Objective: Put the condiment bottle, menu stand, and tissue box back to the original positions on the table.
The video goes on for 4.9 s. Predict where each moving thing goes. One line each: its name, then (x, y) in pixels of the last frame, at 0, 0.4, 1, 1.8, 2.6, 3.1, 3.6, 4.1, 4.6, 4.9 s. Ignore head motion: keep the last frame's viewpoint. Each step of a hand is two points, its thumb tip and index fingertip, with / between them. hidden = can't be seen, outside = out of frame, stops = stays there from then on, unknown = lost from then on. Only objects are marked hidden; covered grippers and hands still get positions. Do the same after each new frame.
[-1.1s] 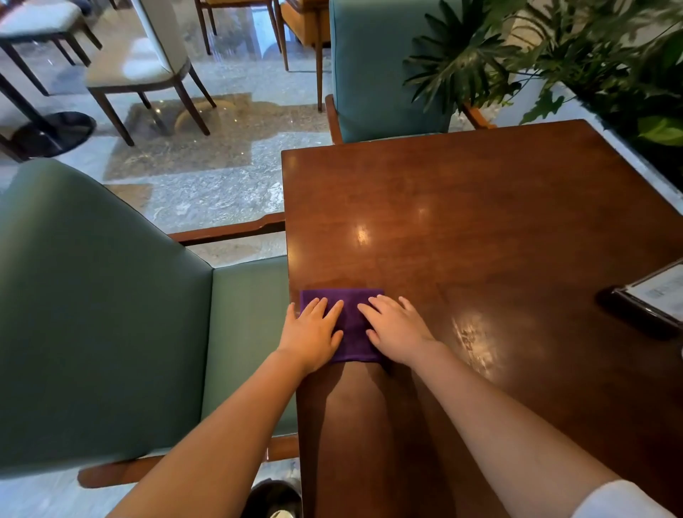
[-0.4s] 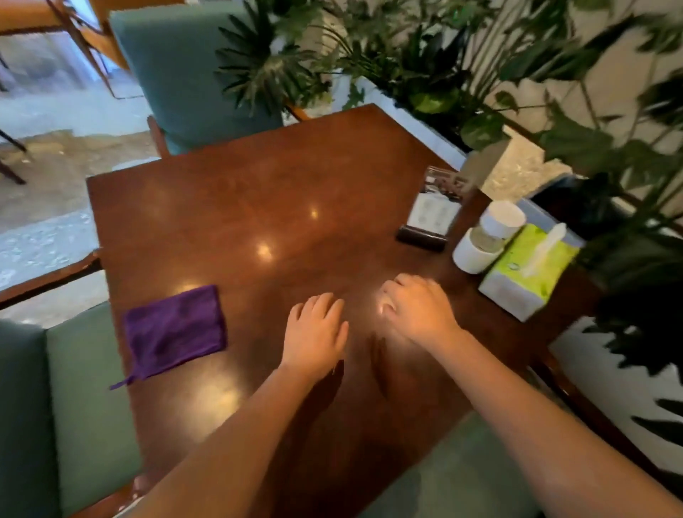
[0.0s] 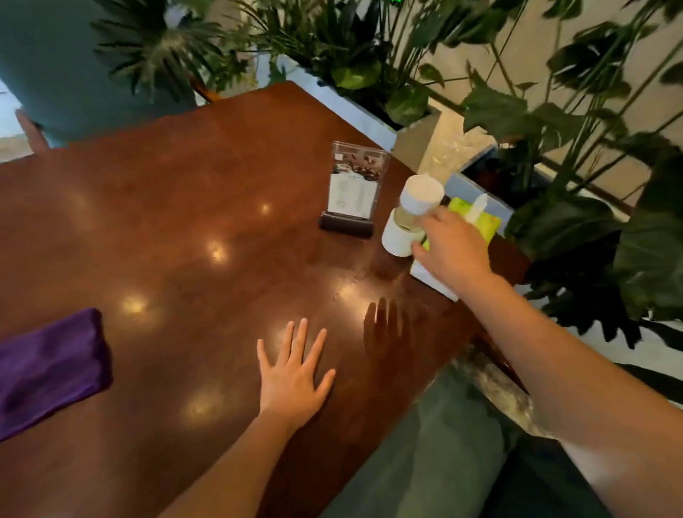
white and clear bottle: (410, 217) (406, 219) (386, 238) (167, 256) stops
acrylic menu stand: (353, 190) (353, 190) (353, 190) (353, 190) (353, 190) (353, 190) (340, 189) (264, 219) (232, 218) (232, 220)
right hand: (416, 238)/(421, 219) (409, 211)/(411, 179) (384, 236)/(384, 208) (152, 248)/(133, 227) (217, 256)/(201, 230) (366, 181)/(367, 135) (348, 157)/(341, 150) (262, 176)/(249, 173) (230, 175)/(217, 172) (231, 179)/(220, 177)

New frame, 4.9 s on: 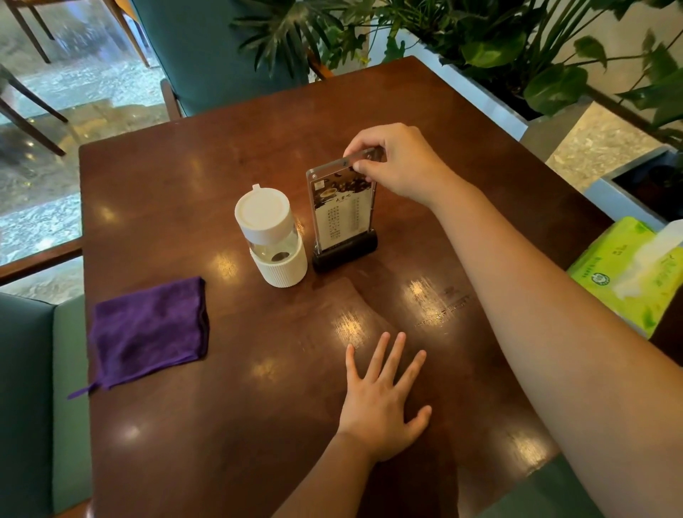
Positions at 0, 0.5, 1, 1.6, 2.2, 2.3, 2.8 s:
green tissue pack: (630, 278) (630, 278) (630, 278) (613, 287) (470, 214) (451, 208) (440, 208)
right hand: (355, 164)/(344, 160) (365, 178)/(351, 138) (560, 317)/(598, 260) (583, 313)/(602, 290) (434, 224)/(453, 205) (414, 218)/(434, 196) (411, 252)/(407, 201)

